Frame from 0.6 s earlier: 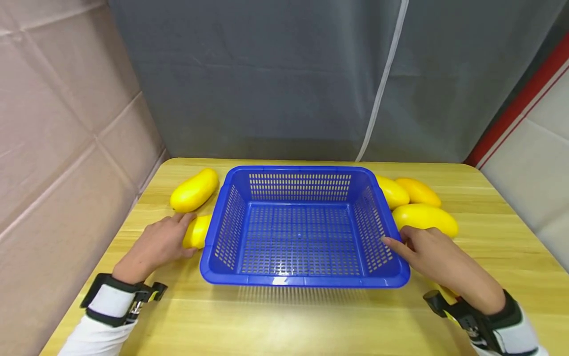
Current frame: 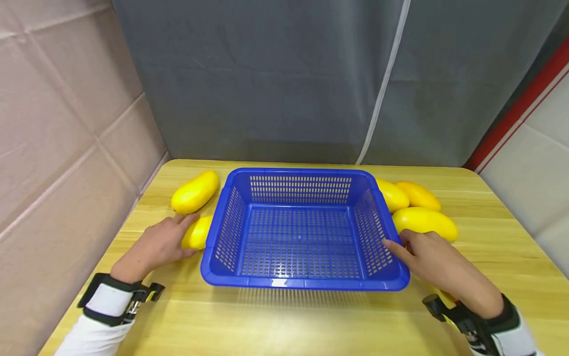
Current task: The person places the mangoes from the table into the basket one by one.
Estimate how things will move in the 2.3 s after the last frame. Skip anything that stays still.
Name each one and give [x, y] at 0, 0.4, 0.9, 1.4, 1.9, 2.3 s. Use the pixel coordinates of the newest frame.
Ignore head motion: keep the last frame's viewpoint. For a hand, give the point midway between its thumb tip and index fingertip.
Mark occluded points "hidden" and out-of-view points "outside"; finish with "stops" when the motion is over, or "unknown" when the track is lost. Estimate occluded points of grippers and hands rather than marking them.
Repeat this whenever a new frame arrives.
long yellow mango: [191, 234] [190, 218] [189, 191] [224, 176] [255, 176] [273, 183]
left hand: [194, 235] [178, 222] [176, 195] [214, 177] [248, 178] [267, 184]

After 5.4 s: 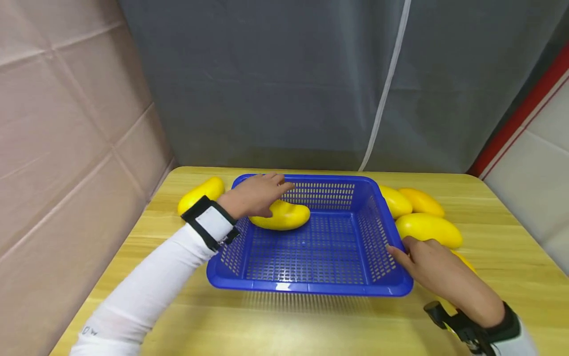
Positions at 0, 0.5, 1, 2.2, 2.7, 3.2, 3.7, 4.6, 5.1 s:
large curved yellow mango: [201, 196] [201, 196] [201, 196] [200, 200] [201, 203] [202, 202] [202, 199] [228, 158] [274, 156]
left hand: [282, 202] [250, 176] [214, 177] [201, 195] [201, 200] [200, 203] [198, 199] [227, 158] [273, 156]

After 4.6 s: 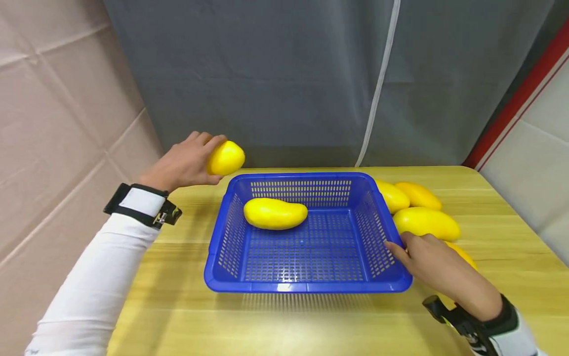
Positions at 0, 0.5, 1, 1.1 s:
large curved yellow mango: [222, 158] [269, 155] [308, 167] [314, 169]
left hand: [221, 158] [268, 155] [307, 166] [313, 169]

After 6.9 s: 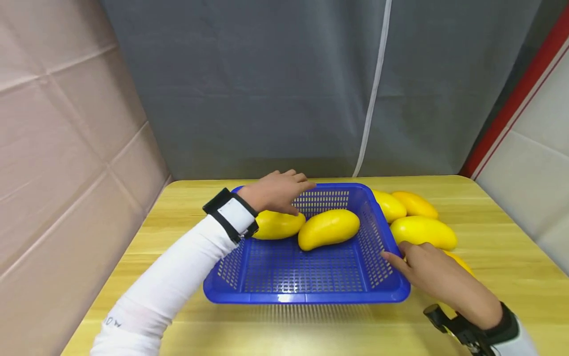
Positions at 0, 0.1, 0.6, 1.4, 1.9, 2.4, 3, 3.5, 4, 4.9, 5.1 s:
small orange-yellow mango: [458, 266] [458, 266] [458, 266] [458, 266] [458, 266] [458, 266] [458, 266] [447, 278] [439, 277] [434, 269] [435, 257]
left hand: [307, 202] [298, 201] [253, 194] [219, 222] [224, 234] [226, 234] [225, 233] [229, 232] [228, 232] stops
right hand: [391, 263] [391, 264] [390, 262] [390, 262] [391, 264] [396, 261] [449, 246] [456, 277] [455, 286] [453, 276] [456, 263]

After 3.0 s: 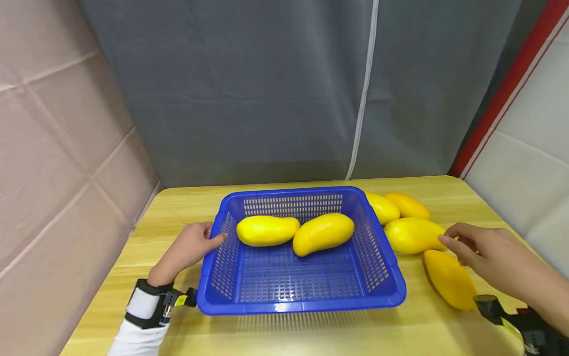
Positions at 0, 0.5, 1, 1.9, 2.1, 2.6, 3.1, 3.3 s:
small orange-yellow mango: [450, 280] [451, 280] [443, 279] [444, 270] [448, 258] [397, 222] [339, 226] [321, 230]
right hand: [443, 246] [451, 276] [450, 285] [448, 276] [450, 262] [398, 229] [338, 236] [320, 239]

